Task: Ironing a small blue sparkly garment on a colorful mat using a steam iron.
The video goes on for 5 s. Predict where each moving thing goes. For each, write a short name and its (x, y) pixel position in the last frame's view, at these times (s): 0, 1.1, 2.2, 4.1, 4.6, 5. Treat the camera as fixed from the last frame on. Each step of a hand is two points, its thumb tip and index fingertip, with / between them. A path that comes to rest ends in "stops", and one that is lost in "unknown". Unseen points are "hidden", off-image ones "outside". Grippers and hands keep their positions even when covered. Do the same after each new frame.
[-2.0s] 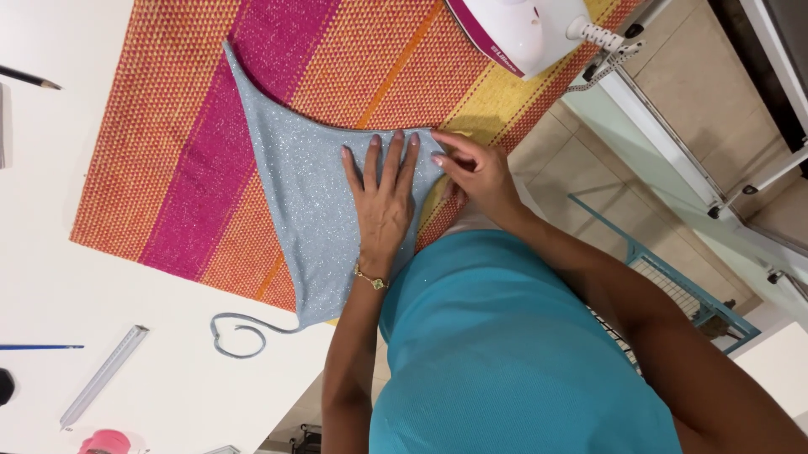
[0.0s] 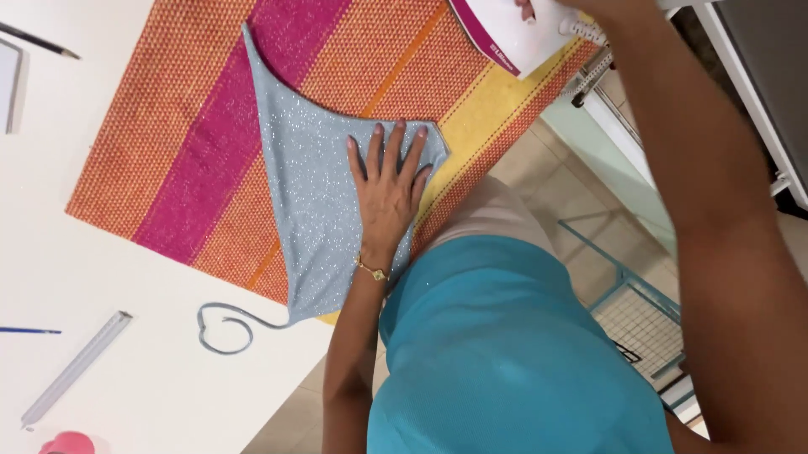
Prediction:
white and magenta steam iron: (518, 28) (486, 149) (433, 133) (538, 37) stops
light blue sparkly bikini bottom: (331, 189) (357, 185) (348, 180) (368, 182) (360, 185) (359, 183)
left hand: (435, 166)/(427, 127) (301, 91)/(246, 79) (242, 66)/(240, 53) (368, 139)/(375, 122) (367, 142)/(372, 126) (367, 134)/(373, 115)
right hand: (498, 12)/(539, 34) (484, 176)/(506, 146) (422, 164)/(437, 133) (422, 68)/(417, 64) (374, 120)/(377, 109) (384, 103)/(382, 104)

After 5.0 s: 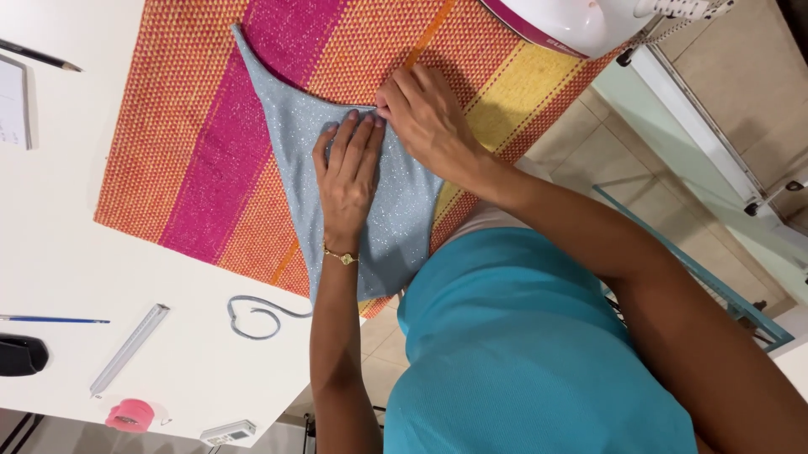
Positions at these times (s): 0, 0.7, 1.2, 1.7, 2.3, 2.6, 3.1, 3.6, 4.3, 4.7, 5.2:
white and magenta steam iron: (568, 21) (568, 21) (568, 21) (568, 21) (568, 21) (568, 21) (568, 21) (543, 24) (536, 130) (549, 134) (505, 161)
left hand: (375, 139)/(379, 121) (387, 140)/(389, 116) (393, 146)/(396, 119) (398, 150)/(404, 123) (406, 153)/(403, 123) stops
right hand: (393, 100)/(390, 102) (424, 184)/(414, 146) (420, 189)/(412, 144) (421, 125)/(421, 117) (419, 106)/(421, 104) (428, 118)/(436, 119) (451, 104)/(461, 92) (515, 27)/(564, 6) (513, 169)/(537, 138) (528, 170)/(550, 142) (504, 198)/(525, 176)

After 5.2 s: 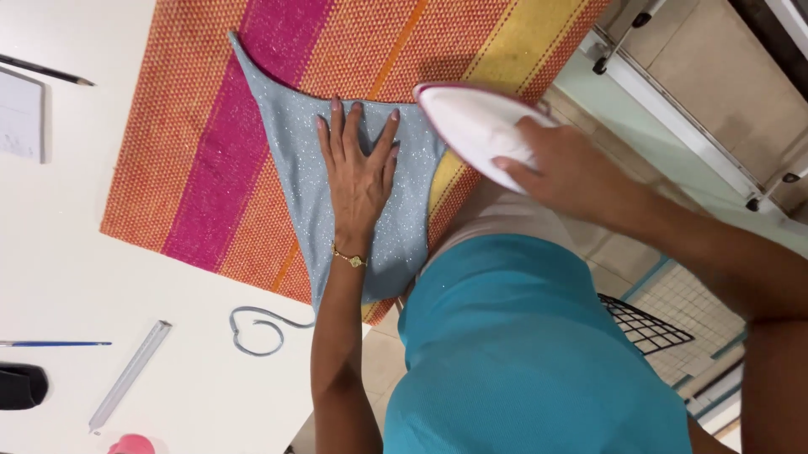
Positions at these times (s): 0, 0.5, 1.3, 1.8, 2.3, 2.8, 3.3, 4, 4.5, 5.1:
white and magenta steam iron: (495, 139) (501, 117) (453, 98) (447, 94) (435, 93) (433, 91) (432, 91) (422, 91) (402, 86) (387, 83)
left hand: (401, 145)/(401, 111) (397, 144)/(391, 112) (348, 137)/(342, 117) (319, 106)/(309, 105) (310, 105)/(304, 108) (302, 106)/(301, 108) (301, 100)/(299, 106) (284, 89)/(283, 88) (291, 93)/(260, 88) (274, 70)/(243, 75)
right hand: (497, 167)/(515, 149) (481, 148)/(505, 125) (434, 133)/(452, 110) (431, 130)/(450, 109) (416, 129)/(436, 107) (415, 128)/(435, 108) (415, 132)/(435, 110) (402, 131)/(425, 98) (380, 125)/(401, 92) (365, 121)/(388, 88)

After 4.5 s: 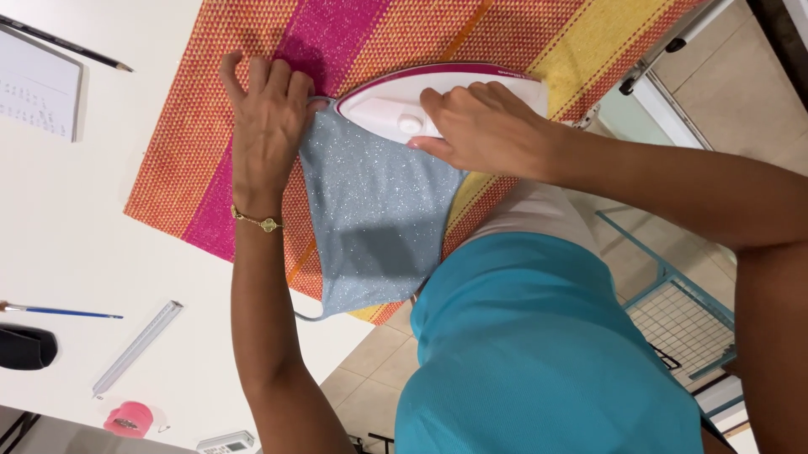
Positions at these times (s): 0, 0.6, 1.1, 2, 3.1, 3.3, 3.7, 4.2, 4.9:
white and magenta steam iron: (442, 108) (428, 105) (426, 105) (494, 16) (532, 13) (532, 13) (532, 13) (532, 13) (515, 6)
left hand: (329, 98)/(299, 91) (315, 76)/(284, 78) (294, 90)/(288, 76) (307, 90)/(296, 90) (300, 85)/(297, 76) (305, 88)/(296, 81) (301, 88)/(284, 66) (302, 89)/(289, 63) (321, 87)/(297, 60)
right hand: (416, 144)/(440, 113) (401, 139)/(427, 108) (398, 138)/(424, 104) (471, 26)/(543, 28) (322, 96)/(328, 82) (323, 94)/(327, 81) (295, 56)/(295, 48) (279, 19)/(267, 29) outside

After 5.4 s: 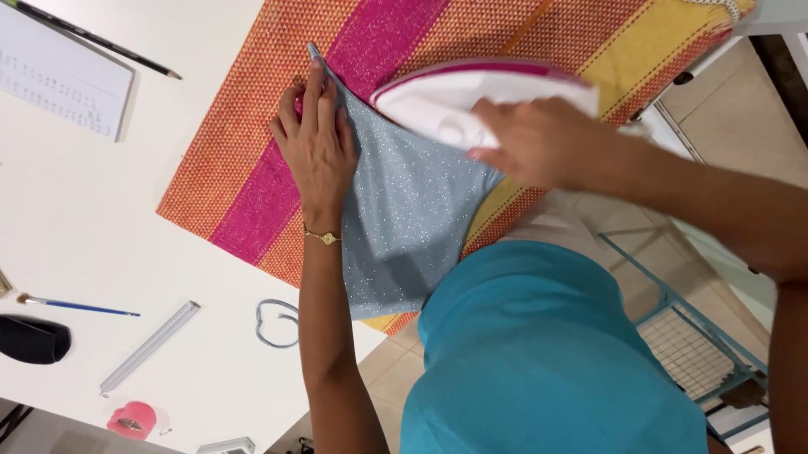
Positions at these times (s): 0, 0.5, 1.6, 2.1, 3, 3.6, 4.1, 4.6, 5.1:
white and magenta steam iron: (480, 107) (436, 123) (408, 115) (407, 115) (396, 97) (391, 100) (374, 81) (445, 76) (452, 155)
light blue sparkly bikini bottom: (404, 202) (399, 209) (394, 219) (392, 220) (409, 215) (409, 215) (409, 215) (404, 206) (401, 221)
left hand: (341, 109)/(334, 81) (339, 112)/(330, 80) (297, 61)/(294, 33) (303, 56)/(305, 44) (328, 143)/(309, 131) (336, 154)/(332, 163) (340, 148)/(334, 165) (343, 103)/(331, 107) (332, 65)/(333, 59)
right hand: (475, 155)/(482, 129) (428, 161)/(445, 134) (393, 141)/(411, 121) (390, 142)/(410, 122) (373, 121)/(399, 105) (374, 120)/(398, 98) (359, 95)/(385, 74) (447, 114)/(463, 86) (440, 185)/(460, 166)

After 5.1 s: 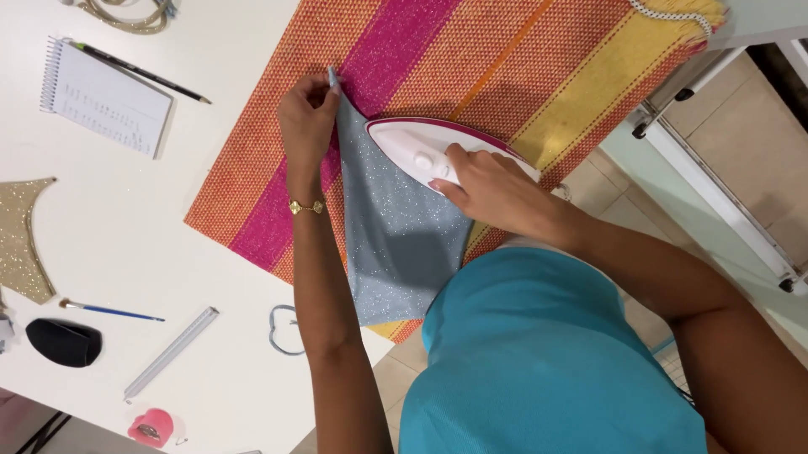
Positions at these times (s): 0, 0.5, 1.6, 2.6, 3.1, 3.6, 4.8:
white and magenta steam iron: (448, 160) (423, 148) (384, 108) (375, 99) (371, 97) (364, 80) (577, 82)
light blue sparkly bikini bottom: (401, 221) (402, 222) (403, 209) (403, 209) (403, 209) (403, 209) (406, 203)
left hand: (338, 84)/(339, 79) (321, 81)/(324, 70) (284, 92)/(265, 73) (277, 114)/(270, 84) (283, 109)/(272, 86) (356, 151)/(352, 126) (461, 185)/(479, 160)
right hand: (436, 186)/(455, 169) (407, 171)/(427, 155) (365, 124)/(388, 109) (357, 113)/(378, 90) (356, 108)/(378, 84) (338, 85)/(361, 58) (504, 179)/(505, 169)

